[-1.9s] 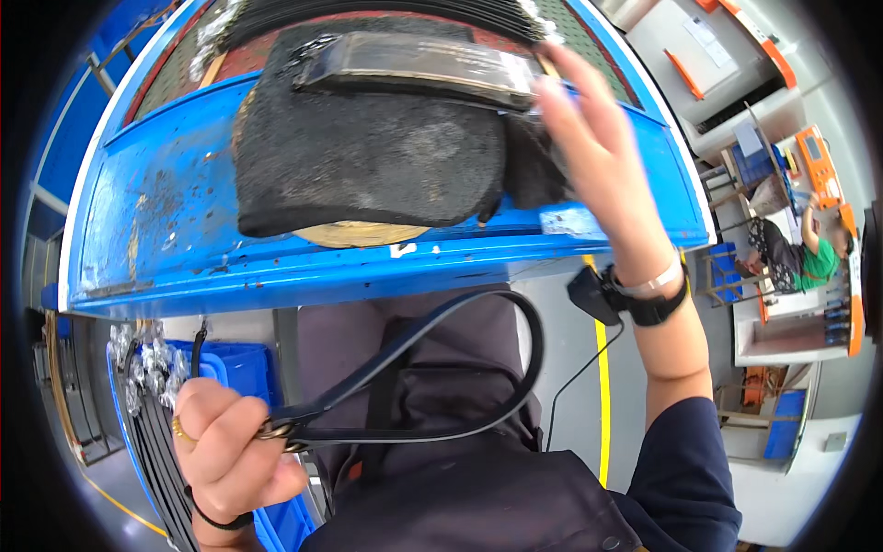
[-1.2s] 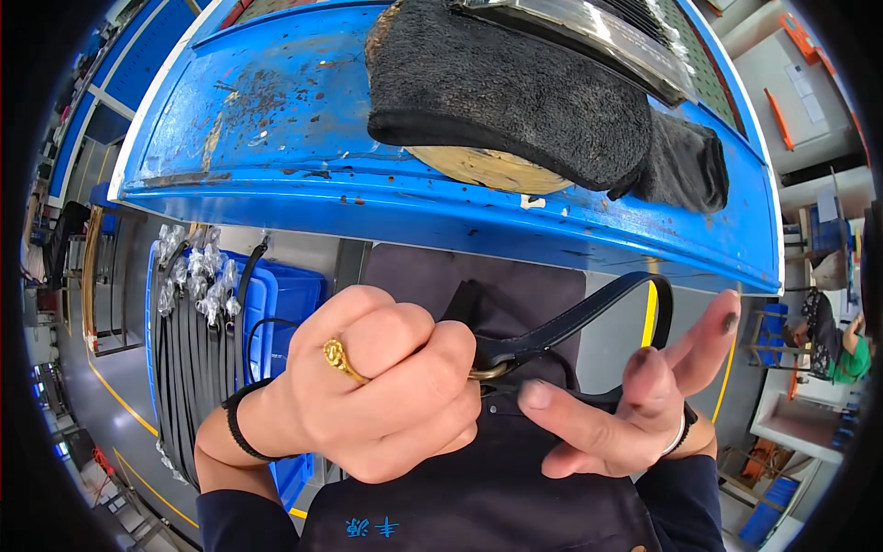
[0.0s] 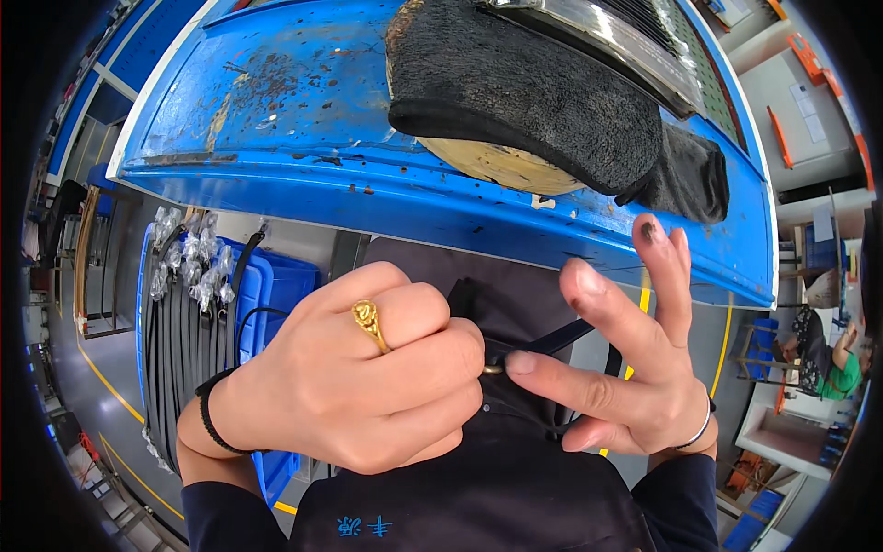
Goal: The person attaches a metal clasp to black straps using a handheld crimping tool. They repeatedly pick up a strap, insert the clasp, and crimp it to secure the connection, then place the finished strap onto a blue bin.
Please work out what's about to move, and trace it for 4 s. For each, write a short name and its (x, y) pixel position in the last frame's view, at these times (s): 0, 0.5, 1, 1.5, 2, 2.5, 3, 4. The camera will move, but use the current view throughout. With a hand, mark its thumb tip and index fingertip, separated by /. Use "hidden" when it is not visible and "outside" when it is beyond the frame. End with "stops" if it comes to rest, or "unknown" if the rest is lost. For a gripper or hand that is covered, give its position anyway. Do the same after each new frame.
black strap with metal clasps: (596, 324) (613, 347) (629, 377) (629, 354) (645, 358) (641, 365) (644, 341) (673, 357)
left hand: (447, 402)/(424, 382) (361, 383)/(376, 367) (368, 389)/(395, 377) (371, 394)/(372, 384) (436, 407)/(392, 384) (426, 399)/(397, 387) (422, 405)/(386, 393) (395, 408)/(368, 394)
right hand: (547, 470)/(524, 363) (687, 219)/(687, 187) (556, 459)/(527, 381) (723, 203)/(716, 159) (606, 480)/(549, 373) (589, 481)/(537, 377) (730, 273)/(702, 184) (738, 253)/(719, 210)

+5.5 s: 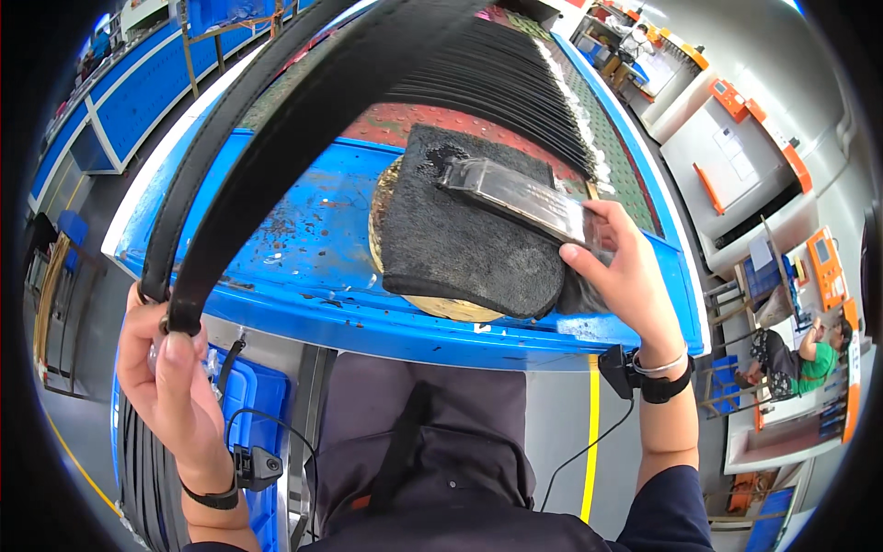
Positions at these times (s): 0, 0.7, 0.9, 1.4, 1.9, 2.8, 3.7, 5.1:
black strap with metal clasps: (393, 21) (631, 234) (633, 273) (618, 287) (615, 287) (642, 265) (376, 40) (646, 105)
clear box-shaped handheld tool: (524, 201) (689, 353) (646, 378) (622, 383) (615, 382) (640, 372) (531, 186) (537, 194)
left hand: (170, 337)/(185, 322) (445, 382)/(451, 355) (478, 399)/(494, 377) (470, 410)/(493, 388) (464, 408)/(483, 387) (445, 407)/(481, 393) (215, 322)/(222, 312) (458, 409)/(470, 404)
right hand: (570, 249)/(591, 209) (764, 376)/(750, 301) (720, 402)/(726, 308) (704, 395)/(706, 303) (697, 406)/(708, 313) (724, 370)/(705, 297) (583, 226)/(603, 195) (538, 487)/(515, 429)

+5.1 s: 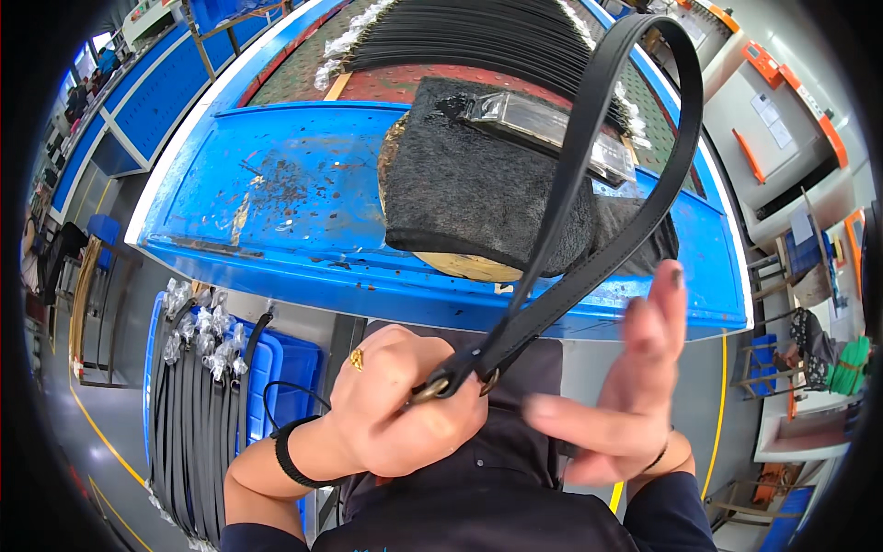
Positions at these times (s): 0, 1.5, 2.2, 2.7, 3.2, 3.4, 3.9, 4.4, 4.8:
black strap with metal clasps: (662, 23) (650, 104) (683, 176) (678, 174) (667, 114) (672, 108) (741, 109) (753, 77) hidden
left hand: (468, 379)/(476, 375) (432, 406)/(407, 395) (451, 413)/(469, 404) (451, 411)/(468, 401) (438, 412)/(415, 394) (445, 413)/(429, 396) (464, 411)/(474, 411) (589, 369)/(630, 315) (462, 294)/(513, 269)
right hand: (550, 477)/(532, 407) (686, 271)/(673, 252) (587, 484)/(553, 388) (588, 467)/(556, 365) (644, 278)/(642, 252) (638, 279)/(636, 253) (645, 284)/(648, 273) (592, 377)/(587, 321) (713, 277)/(685, 277)

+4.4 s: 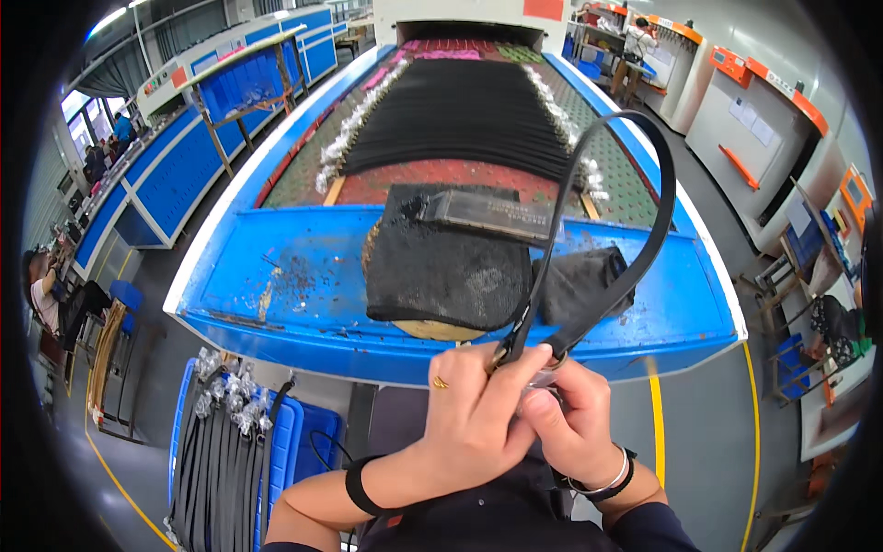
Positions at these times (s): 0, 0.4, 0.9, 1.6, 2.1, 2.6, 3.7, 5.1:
black strap with metal clasps: (628, 115) (612, 8) (466, 135) (455, 165) (463, 167) (456, 167) (460, 162) (456, 156)
left hand: (529, 397)/(540, 347) (395, 337)/(419, 319) (293, 158)/(293, 143) (322, 189)/(318, 188) (320, 190)/(314, 190) (324, 190)/(319, 193) (331, 185)/(324, 187) (202, 388)/(202, 374)
right hand: (518, 398)/(514, 357) (639, 303)/(617, 309) (655, 204)/(664, 209) (602, 200)/(611, 202) (598, 202)/(608, 205) (596, 208)/(600, 205) (597, 206)/(601, 204) (641, 285)/(643, 260)

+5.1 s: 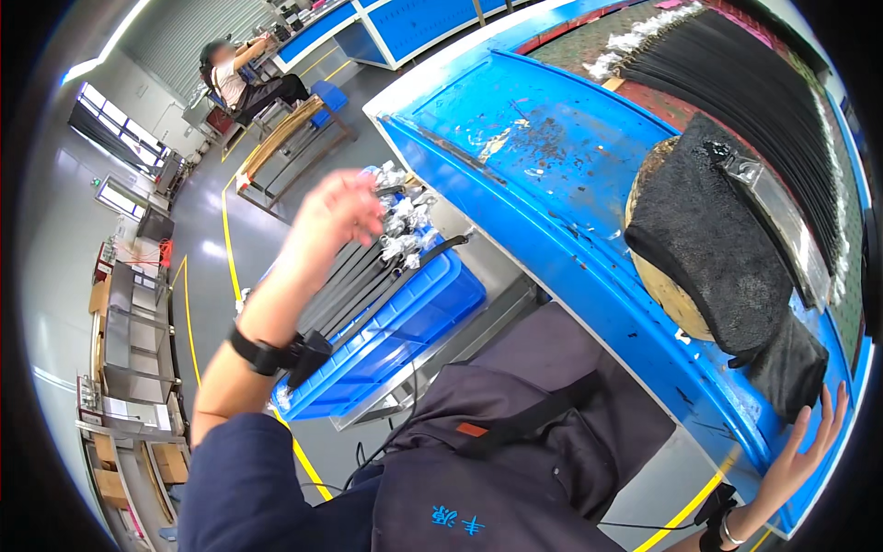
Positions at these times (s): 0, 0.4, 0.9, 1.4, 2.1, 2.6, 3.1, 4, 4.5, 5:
black strap with metal clasps: (370, 297) (378, 307) (378, 335) (437, 392) (440, 382) (450, 383) (460, 384) (374, 290) (338, 312) (322, 307)
bundle of black straps with wrapped clasps: (331, 283) (331, 283) (331, 283) (331, 283) (310, 291) (317, 275) stops
left hand: (363, 197)/(372, 183) (416, 287)/(407, 273) (445, 338)/(445, 323) (459, 420)/(462, 412) (351, 310)/(347, 289) (399, 274)/(395, 253) (373, 290)/(346, 244) (366, 272)/(344, 220) (374, 274)/(350, 221) (353, 277)/(343, 229)
right hand: (813, 410)/(830, 387) (808, 448)/(829, 420) (568, 415)/(576, 379) (512, 439)/(504, 397) (569, 407)/(550, 408) unknown

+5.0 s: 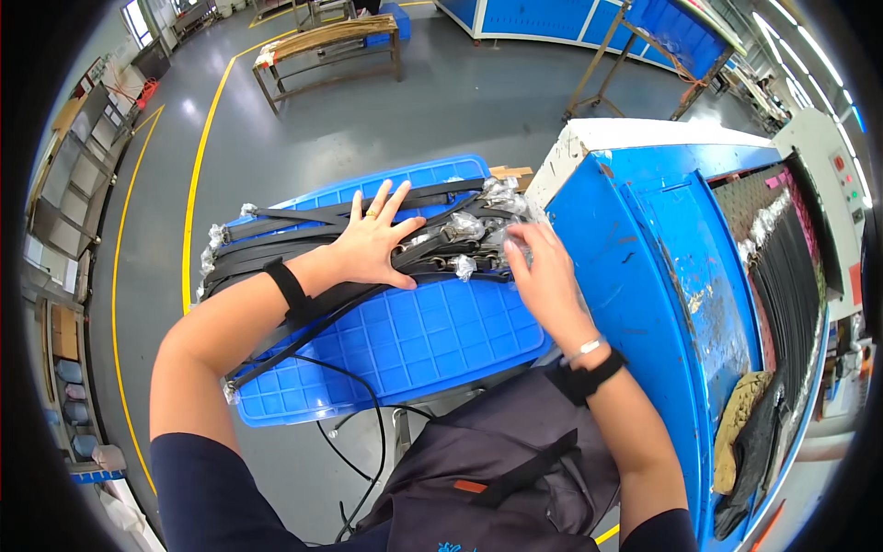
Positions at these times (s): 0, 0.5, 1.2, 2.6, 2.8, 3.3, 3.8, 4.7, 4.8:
bundle of black straps with wrapped clasps: (352, 248) (335, 255) (346, 271) (354, 282) (352, 283) (345, 289) stops
left hand: (406, 286)/(420, 218) (414, 287)/(411, 208) (409, 320)/(417, 248) (407, 335)/(418, 251) (398, 340)/(421, 254) (400, 341)/(422, 254) stops
right hand: (507, 248)/(512, 242) (492, 226)/(498, 209) (444, 235)/(447, 210) (528, 285)/(533, 266) (540, 318)/(542, 304) (499, 278)/(500, 267) (416, 307)/(427, 298) (503, 301)/(504, 294) (527, 302)/(528, 293)

